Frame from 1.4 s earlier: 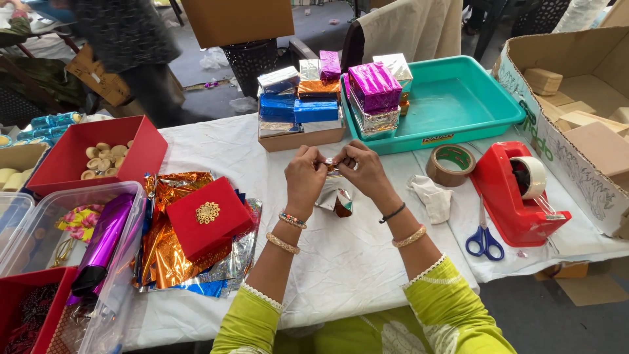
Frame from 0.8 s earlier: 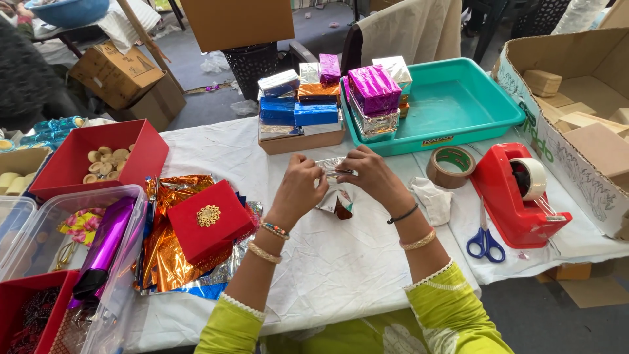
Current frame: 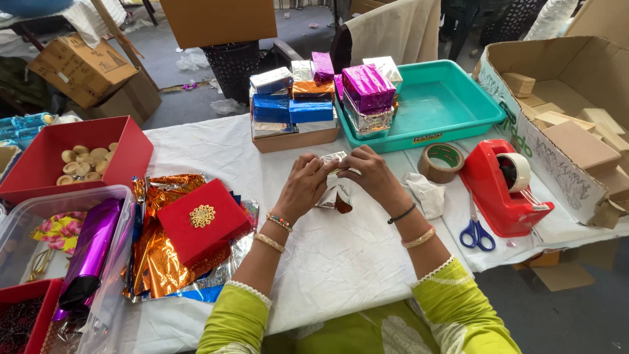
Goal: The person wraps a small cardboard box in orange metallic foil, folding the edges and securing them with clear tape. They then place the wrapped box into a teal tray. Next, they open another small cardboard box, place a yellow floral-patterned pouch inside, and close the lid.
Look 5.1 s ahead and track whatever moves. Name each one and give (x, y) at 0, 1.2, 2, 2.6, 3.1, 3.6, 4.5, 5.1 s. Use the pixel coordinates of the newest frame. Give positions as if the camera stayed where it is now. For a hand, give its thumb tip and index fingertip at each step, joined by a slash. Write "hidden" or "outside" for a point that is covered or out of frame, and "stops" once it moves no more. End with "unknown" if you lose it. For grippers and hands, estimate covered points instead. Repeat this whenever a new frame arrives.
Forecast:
left hand: (325, 178)/(337, 159) (321, 179)/(333, 163) (321, 178)/(333, 162) (319, 181)/(329, 162) (320, 184)/(329, 164) (323, 186)/(328, 164) (318, 179)/(321, 167) (323, 175)/(315, 159)
right hand: (338, 174)/(342, 165) (534, 197)/(541, 199) (546, 209)/(553, 208) (517, 233)/(521, 233) (345, 160)/(349, 159) (331, 157)/(335, 157) (339, 156)/(336, 150) (365, 156)/(355, 159)

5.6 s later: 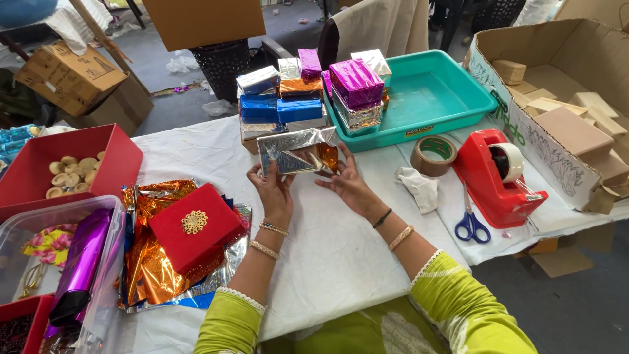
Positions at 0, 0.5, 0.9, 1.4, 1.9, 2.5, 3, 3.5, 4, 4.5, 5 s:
small box wrapped in silver and orange foil: (297, 153) (322, 158) (322, 167) (317, 175) (317, 175) (317, 177) (318, 176) stops
left hand: (271, 161)/(263, 163) (304, 174)/(299, 169) (318, 181)/(306, 161) (308, 166)/(307, 155) (301, 154)/(303, 152) (309, 164)/(306, 149) (307, 150)/(303, 148) (320, 164)/(301, 132) stops
right hand: (333, 176)/(340, 142) (330, 149)/(338, 109) (323, 162)/(322, 132) (331, 187)/(319, 162) (318, 165)/(322, 156) (315, 165)/(319, 158) (313, 164)/(320, 158) (315, 150)/(322, 150) (338, 169)/(326, 149) (329, 153)/(327, 137) (331, 167)/(325, 155)

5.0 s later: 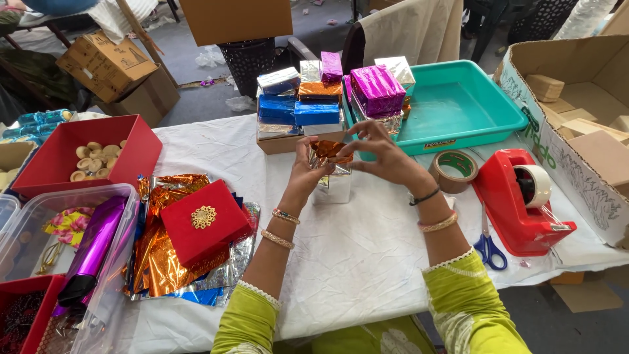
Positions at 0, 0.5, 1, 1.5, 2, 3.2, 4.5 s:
left hand: (337, 165)/(318, 137) (336, 164)/(317, 136) (337, 162)/(318, 136) (337, 162)/(317, 135) (338, 161)/(318, 134) (331, 158)/(316, 141) (316, 161)/(313, 156)
right hand: (347, 171)/(343, 158) (350, 167)/(351, 152) (357, 156)/(351, 149) (357, 155)/(353, 148) (348, 157)/(356, 149) (335, 159)/(336, 142) (325, 162)/(326, 158)

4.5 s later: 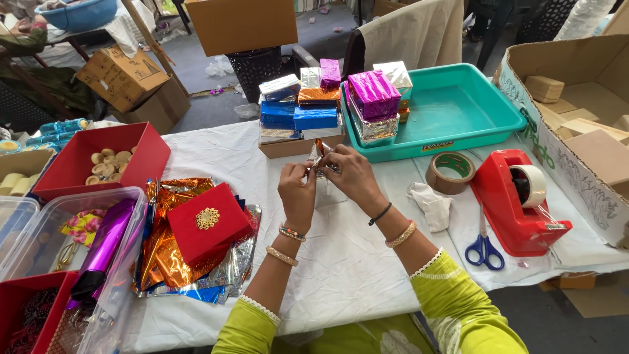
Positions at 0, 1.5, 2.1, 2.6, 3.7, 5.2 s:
left hand: (315, 168)/(312, 163) (320, 183)/(325, 172) (318, 182)/(325, 163) (317, 182)/(325, 163) (320, 186)/(325, 166) (318, 182)/(322, 169)
right hand: (323, 169)/(325, 165) (323, 155)/(325, 142) (327, 151)/(324, 146) (325, 150)/(325, 150) (326, 160)/(328, 157) (335, 179)/(330, 173)

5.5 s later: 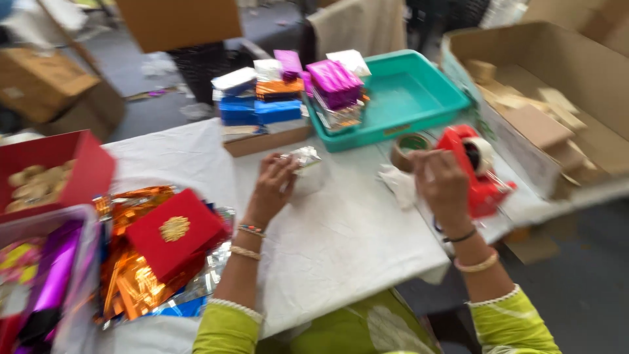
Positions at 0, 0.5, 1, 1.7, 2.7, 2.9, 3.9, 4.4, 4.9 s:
right hand: (416, 162)/(414, 156) (504, 176)/(507, 177) (508, 176)/(509, 178) (512, 188)/(523, 187) (427, 209)/(432, 203) (364, 180)/(366, 177) (294, 157)/(298, 149) (300, 165)/(295, 157) (321, 149)/(314, 148)

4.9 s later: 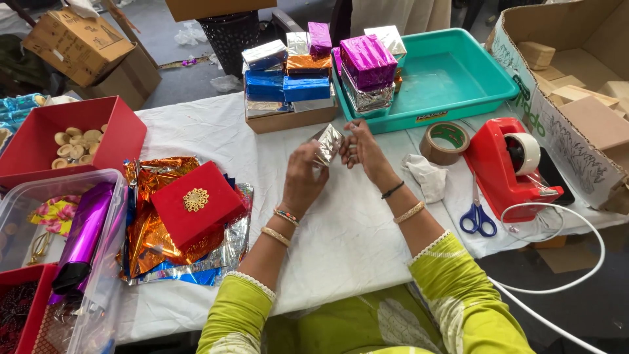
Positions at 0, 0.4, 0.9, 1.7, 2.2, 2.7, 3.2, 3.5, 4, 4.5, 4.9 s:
small box wrapped in silver and orange foil: (328, 147) (319, 160) (320, 159) (322, 158) (322, 161) (319, 159) (316, 154) (364, 104) (446, 41) (428, 64) (416, 65)
left hand: (324, 167)/(316, 142) (346, 186)/(339, 157) (300, 153)/(300, 146) (299, 155)/(300, 145) (303, 160)/(299, 154) (300, 159)/(296, 152) (292, 154)/(292, 149) (283, 152)/(295, 142) (294, 154)/(303, 146) (302, 159)/(310, 151) (302, 159)/(309, 150)
right hand: (350, 129)/(342, 127) (341, 145)/(340, 149) (346, 141)/(339, 141) (352, 132)/(334, 138) (354, 130)/(330, 144) (351, 132)/(330, 140) (338, 145)/(333, 147) (400, 107)/(395, 106) (455, 48)/(460, 58) (429, 62)/(435, 70) (425, 61)/(418, 66)

